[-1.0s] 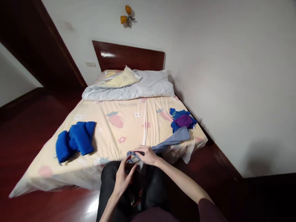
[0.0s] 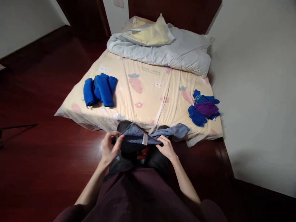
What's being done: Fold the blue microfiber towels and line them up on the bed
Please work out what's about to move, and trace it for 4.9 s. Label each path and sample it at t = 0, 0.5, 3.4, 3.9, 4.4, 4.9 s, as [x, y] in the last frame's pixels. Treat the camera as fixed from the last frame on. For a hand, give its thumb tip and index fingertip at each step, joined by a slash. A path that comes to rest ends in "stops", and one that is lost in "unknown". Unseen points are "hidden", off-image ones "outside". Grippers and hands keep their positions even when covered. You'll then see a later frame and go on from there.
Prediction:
gray-blue microfiber towel: [149, 136] [142, 147] [154, 129] [158, 90] [156, 96] [153, 103]
left hand: [123, 135]/[117, 137] [51, 125]/[45, 135] [95, 103]/[96, 105] [106, 63]/[109, 64] [116, 98]/[118, 98] [116, 109]/[120, 110]
right hand: [157, 143]/[154, 142] [165, 152]/[159, 149] [213, 122]/[212, 122] [207, 92]/[205, 91] [189, 111]/[188, 110] [185, 122]/[181, 122]

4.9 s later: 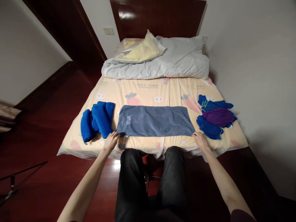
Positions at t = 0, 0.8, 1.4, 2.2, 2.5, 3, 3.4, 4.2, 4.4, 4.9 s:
left hand: [116, 139]/[121, 138] [136, 125]/[137, 119] unknown
right hand: [196, 138]/[191, 137] [163, 123]/[161, 117] [145, 129]/[145, 122] [179, 123]/[181, 118] [180, 124]/[182, 118] [180, 124]/[180, 119] [180, 123]/[180, 119] [187, 108]/[188, 109] [183, 110]/[184, 107] [180, 112]/[181, 108]

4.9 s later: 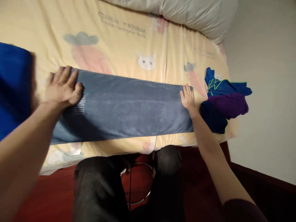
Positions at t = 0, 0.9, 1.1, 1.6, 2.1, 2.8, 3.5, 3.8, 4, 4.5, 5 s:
left hand: [85, 86]/[79, 73] [92, 138]/[85, 123] [116, 140]/[113, 124] [135, 145]/[138, 134] [138, 146]/[142, 139] [141, 147]/[143, 143] [147, 144]/[144, 146] [151, 159]/[154, 156] [155, 171]/[160, 164] [148, 152]/[151, 145] [142, 104]/[143, 105]
right hand: [181, 93]/[184, 86] [182, 125]/[185, 116] [170, 124]/[172, 113] [188, 128]/[190, 119] [198, 138]/[192, 130] [205, 118]/[201, 111] [187, 91]/[189, 88] [183, 101]/[183, 94] [182, 110]/[178, 105] [157, 104]/[154, 103] [144, 150]/[142, 148]

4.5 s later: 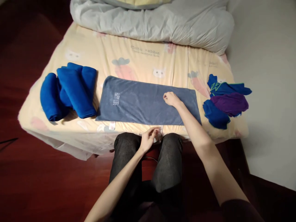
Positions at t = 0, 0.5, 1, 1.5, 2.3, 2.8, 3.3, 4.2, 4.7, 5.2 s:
gray-blue microfiber towel: [150, 102] [150, 102] [157, 103] [157, 102] [184, 128] hidden hidden hidden hidden [165, 141]
left hand: [156, 130]/[158, 128] [154, 99]/[154, 101] [157, 85]/[159, 84] [158, 80]/[158, 79] [147, 65]/[141, 58] unknown
right hand: [165, 99]/[162, 99] [153, 127]/[152, 129] [155, 120]/[153, 124] [155, 122]/[153, 128] [223, 136]/[214, 132] unknown

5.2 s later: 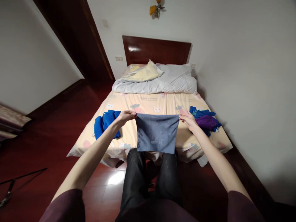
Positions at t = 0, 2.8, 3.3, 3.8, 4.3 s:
left hand: [139, 113]/[135, 113] [139, 137]/[134, 137] [142, 119]/[139, 120] [147, 122]/[146, 118] [144, 121]/[142, 117]
right hand: [177, 115]/[179, 115] [165, 136]/[170, 136] [164, 121]/[166, 121] [158, 122]/[158, 119] [159, 122]/[161, 118]

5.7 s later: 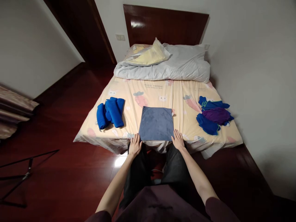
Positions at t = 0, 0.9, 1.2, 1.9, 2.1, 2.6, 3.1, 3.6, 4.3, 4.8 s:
left hand: [142, 142]/[141, 135] [147, 113]/[146, 108] [146, 112]/[144, 107] [140, 141]/[139, 135] [139, 141]/[140, 135] [138, 139]/[142, 135] [138, 138]/[143, 134] [137, 137]/[139, 134] [137, 133]/[138, 132] [138, 134]/[138, 133]
right hand: [172, 137]/[173, 131] [166, 114]/[167, 110] [166, 113]/[168, 109] [174, 139]/[175, 134] [174, 141]/[174, 137] [174, 139]/[170, 135] [174, 139]/[168, 133] [174, 140]/[170, 135] [173, 133]/[172, 134] [173, 133]/[173, 134]

